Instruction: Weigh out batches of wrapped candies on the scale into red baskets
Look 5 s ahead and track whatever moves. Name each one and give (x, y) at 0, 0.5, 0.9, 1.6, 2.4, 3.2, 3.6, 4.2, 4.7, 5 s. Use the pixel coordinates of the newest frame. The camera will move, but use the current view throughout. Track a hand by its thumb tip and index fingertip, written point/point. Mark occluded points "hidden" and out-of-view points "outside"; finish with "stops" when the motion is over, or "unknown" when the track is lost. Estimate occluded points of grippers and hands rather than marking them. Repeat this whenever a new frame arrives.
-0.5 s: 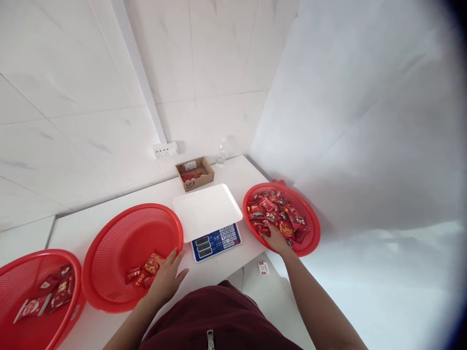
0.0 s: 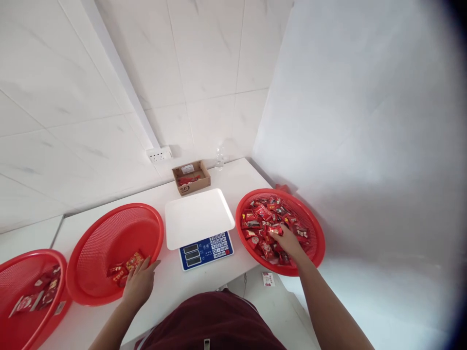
red and white wrapped candy: hidden hidden hidden hidden (230, 213) (219, 217) stops
handful of red candy packets: hidden hidden hidden hidden hidden (278, 231) (287, 233) (208, 221) (194, 226) (194, 226)
left hand: (148, 273)/(158, 261) (176, 254)/(181, 246) (184, 258)/(189, 249) (184, 262)/(190, 253) (181, 262)/(186, 254) (185, 262)/(192, 253) (185, 261)/(192, 252) (187, 273)/(195, 261) (183, 272)/(190, 260) (179, 257)/(182, 243)
right hand: (271, 231)/(271, 226) (270, 233)/(268, 227) (267, 236)/(269, 223) (270, 220)/(270, 222) (240, 220)/(240, 213) (273, 234)/(273, 228) (287, 221)/(289, 219) (207, 210)/(211, 208) (207, 214)/(207, 212) (217, 220)/(215, 213)

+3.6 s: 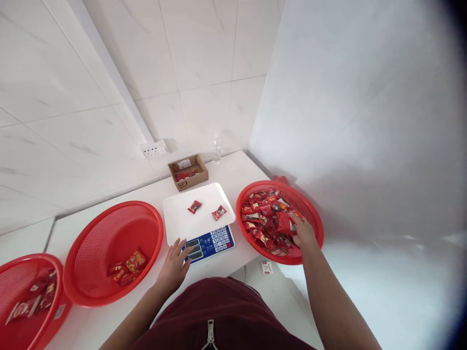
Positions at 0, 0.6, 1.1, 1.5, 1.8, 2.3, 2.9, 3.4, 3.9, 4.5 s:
dark red wrapped candy: (195, 206) (195, 206) (195, 206) (195, 206) (195, 206) (194, 204) (180, 271) (172, 292) hidden hidden
handful of red candy packets: (287, 224) (209, 216) (195, 221) stops
small bunch of red and white candies: hidden hidden hidden hidden hidden hidden hidden hidden (164, 294) (133, 312)
left hand: (187, 258)/(193, 248) (190, 269)/(196, 257) (186, 269)/(191, 256) (180, 254)/(183, 239) (185, 247)/(187, 231) (172, 262)/(175, 249) (194, 272)/(195, 263) (181, 295)/(180, 287) (165, 276)/(173, 274) (139, 296)/(144, 293)
right hand: (287, 212)/(288, 210) (207, 205)/(210, 203) (206, 209)/(206, 208) (216, 215)/(214, 208) (204, 215)/(201, 208) (198, 203)/(196, 197) (209, 249)/(203, 245) (213, 224)/(209, 217) (199, 244)/(197, 246) (207, 227)/(201, 220)

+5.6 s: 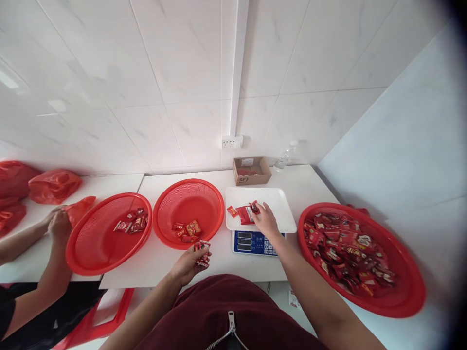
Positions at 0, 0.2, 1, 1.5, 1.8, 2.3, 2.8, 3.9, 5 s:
red plastic basket: (188, 214) (188, 214) (188, 214) (188, 214) (188, 214) (188, 214) (188, 214) (192, 242) (181, 227)
small bunch of red and white candies: (203, 255) (203, 257) (193, 263) (190, 262) (204, 266) (210, 264) (224, 268) (232, 272) (230, 271)
left hand: (209, 247)/(206, 248) (209, 248)/(206, 249) (200, 256)/(198, 256) (198, 254)/(196, 258) (213, 267)/(213, 263) (217, 272)/(219, 247) (195, 262)/(194, 240) (155, 226)/(156, 214) (201, 267)/(206, 243)
right hand: (253, 214)/(255, 205) (261, 222)/(258, 214) (248, 212)/(251, 204) (256, 251)/(257, 248) (221, 265)/(218, 256) (205, 255)/(205, 250) (218, 253)/(224, 257) (231, 255)/(231, 256) (227, 256)/(230, 256)

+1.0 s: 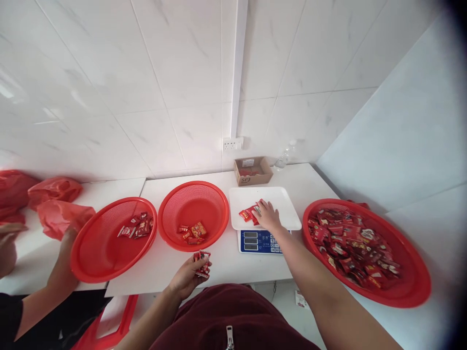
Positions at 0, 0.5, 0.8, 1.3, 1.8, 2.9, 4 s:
red plastic basket: (193, 216) (193, 216) (193, 216) (193, 216) (193, 216) (198, 244) (186, 229)
small bunch of red and white candies: (202, 264) (199, 263) (214, 266) (220, 264) (233, 267) (242, 272) (240, 270)
left hand: (208, 256)/(206, 257) (206, 255)/(205, 260) (223, 266)/(223, 263) (227, 271)/(227, 246) (204, 263)/(201, 242) (160, 229)/(160, 217) (209, 268)/(212, 244)
right hand: (253, 211)/(254, 203) (264, 249)/(263, 246) (231, 264)/(227, 256) (215, 254)/(214, 250) (227, 253)/(232, 256) (239, 254)/(239, 255) (236, 255)/(238, 256)

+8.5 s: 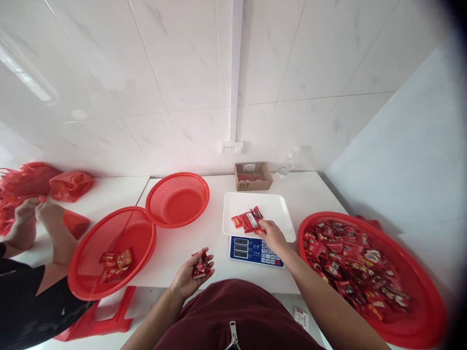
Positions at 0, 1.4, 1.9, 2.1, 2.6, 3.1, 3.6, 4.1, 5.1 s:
handful of red candy packets: (250, 221) (233, 193) (192, 193) stops
small orange wrapped candy: (236, 222) (236, 222) (224, 213) (182, 218) stops
small orange wrapped candy: (262, 230) (262, 230) (262, 230) (234, 223) (197, 228) (196, 226) (196, 224) hidden hidden
small bunch of red and white candies: (201, 265) (191, 260) (182, 260) (186, 256) (196, 251) (194, 237) (194, 230) (226, 219) (246, 217)
left hand: (203, 252)/(206, 249) (189, 246)/(193, 245) (178, 245)/(182, 244) (183, 243)/(186, 242) (194, 238)/(198, 239) (195, 241)/(197, 236) (193, 231)/(195, 231) (234, 212)/(231, 211) (233, 244)/(230, 241)
right hand: (262, 230)/(258, 221) (223, 188)/(228, 191) (218, 210)/(219, 202) (235, 225)/(232, 220) (214, 204)/(214, 202) (250, 262)/(248, 259) (257, 267)/(253, 261) (279, 262)/(275, 255) (353, 268)/(348, 263)

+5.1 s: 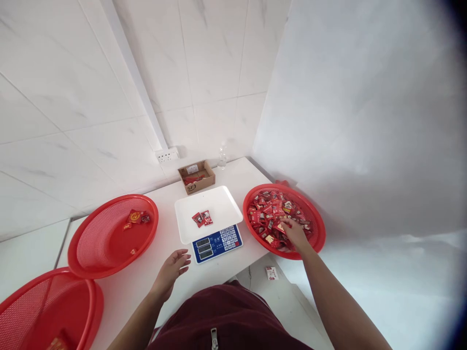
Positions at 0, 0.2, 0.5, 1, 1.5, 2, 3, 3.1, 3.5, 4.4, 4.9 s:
few red wrapped candies: hidden hidden (269, 224) (245, 217) (218, 213) (216, 219) stops
small red wrapped candy: hidden hidden hidden hidden hidden hidden hidden hidden (237, 218) (221, 225) (212, 230)
left hand: (190, 254)/(188, 252) (193, 253)/(192, 252) (192, 255)/(192, 254) (189, 257)/(189, 256) (175, 269)/(175, 267) (174, 272)/(175, 270) (185, 268)/(185, 267) (184, 268)/(185, 267) (184, 271)/(185, 269) (171, 285)/(172, 280) (168, 290)/(170, 286)
right hand: (280, 223)/(278, 221) (266, 226)/(268, 220) (265, 225)/(266, 220) (241, 218)/(241, 212) (211, 213)/(213, 210) (214, 218)/(213, 213) (267, 227)/(267, 224) unknown

